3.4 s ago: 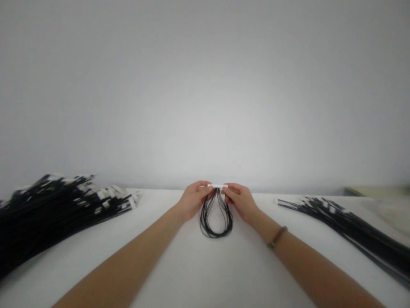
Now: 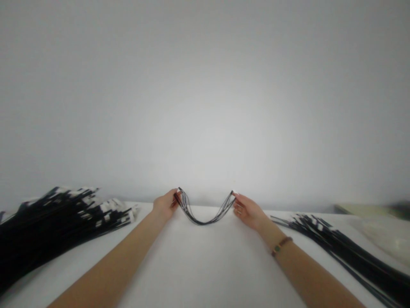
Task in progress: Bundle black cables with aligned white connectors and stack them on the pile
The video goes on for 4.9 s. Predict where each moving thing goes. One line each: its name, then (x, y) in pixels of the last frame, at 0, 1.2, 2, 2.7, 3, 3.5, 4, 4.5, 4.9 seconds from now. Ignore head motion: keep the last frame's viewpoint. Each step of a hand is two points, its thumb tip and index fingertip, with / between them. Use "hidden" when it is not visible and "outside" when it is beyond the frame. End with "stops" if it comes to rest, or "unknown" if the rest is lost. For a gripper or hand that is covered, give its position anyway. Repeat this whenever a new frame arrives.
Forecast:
black cable bundle with white connectors: (205, 223) (210, 256) stops
left hand: (178, 190)/(176, 190) (211, 205)/(207, 203) stops
right hand: (236, 195)/(234, 195) (222, 205)/(220, 206) stops

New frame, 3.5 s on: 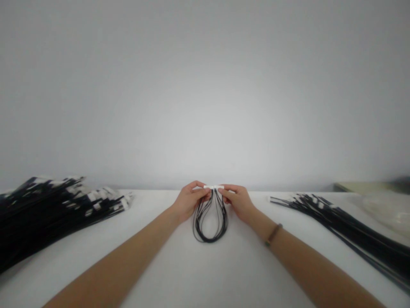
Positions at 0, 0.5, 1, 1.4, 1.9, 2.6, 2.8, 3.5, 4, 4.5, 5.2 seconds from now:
black cable bundle with white connectors: (210, 240) (210, 240) (211, 240) (210, 240) (209, 242) (231, 265) (216, 269) (216, 277) (217, 279) (217, 279) (219, 270)
left hand: (210, 190)/(206, 188) (210, 190)/(207, 188) (210, 190)/(207, 188) (210, 189)/(206, 188) (205, 189)/(204, 189) (215, 186)/(212, 193) (215, 192)/(215, 196) (215, 195)/(215, 200) stops
right hand: (220, 190)/(217, 188) (220, 190)/(217, 189) (220, 190)/(217, 189) (220, 190)/(217, 188) (222, 187)/(221, 191) (222, 188)/(221, 190) (221, 191)/(220, 190) (221, 193)/(223, 191) (220, 196)/(223, 194) (221, 198)/(223, 190) (221, 201)/(218, 190)

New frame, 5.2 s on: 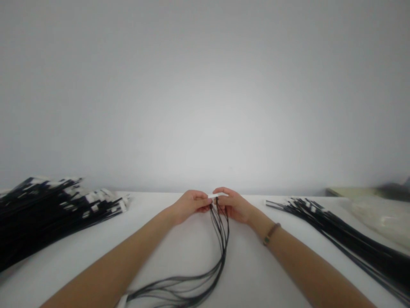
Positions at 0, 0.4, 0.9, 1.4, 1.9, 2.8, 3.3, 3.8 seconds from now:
black cable bundle with white connectors: (217, 272) (216, 270) (215, 269) (216, 269) (216, 270) (217, 271) (212, 264) (205, 238)
left hand: (212, 200)/(211, 204) (210, 197)/(212, 201) (210, 195)/(213, 198) (210, 193)/(215, 195) (210, 192)/(215, 193) (214, 201)/(209, 198) (211, 194)/(212, 188) (179, 181)/(182, 176)
right hand: (219, 203)/(216, 193) (218, 199)/(215, 193) (216, 200)/(215, 192) (216, 200)/(214, 193) (215, 199)/(213, 192) (216, 210)/(213, 194) (209, 215)/(208, 200) (202, 249)/(197, 245)

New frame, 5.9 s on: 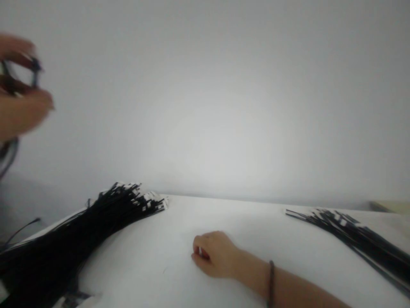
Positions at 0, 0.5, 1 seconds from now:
right hand: (197, 257)/(197, 255) (303, 241)/(301, 243) (395, 266)/(403, 272)

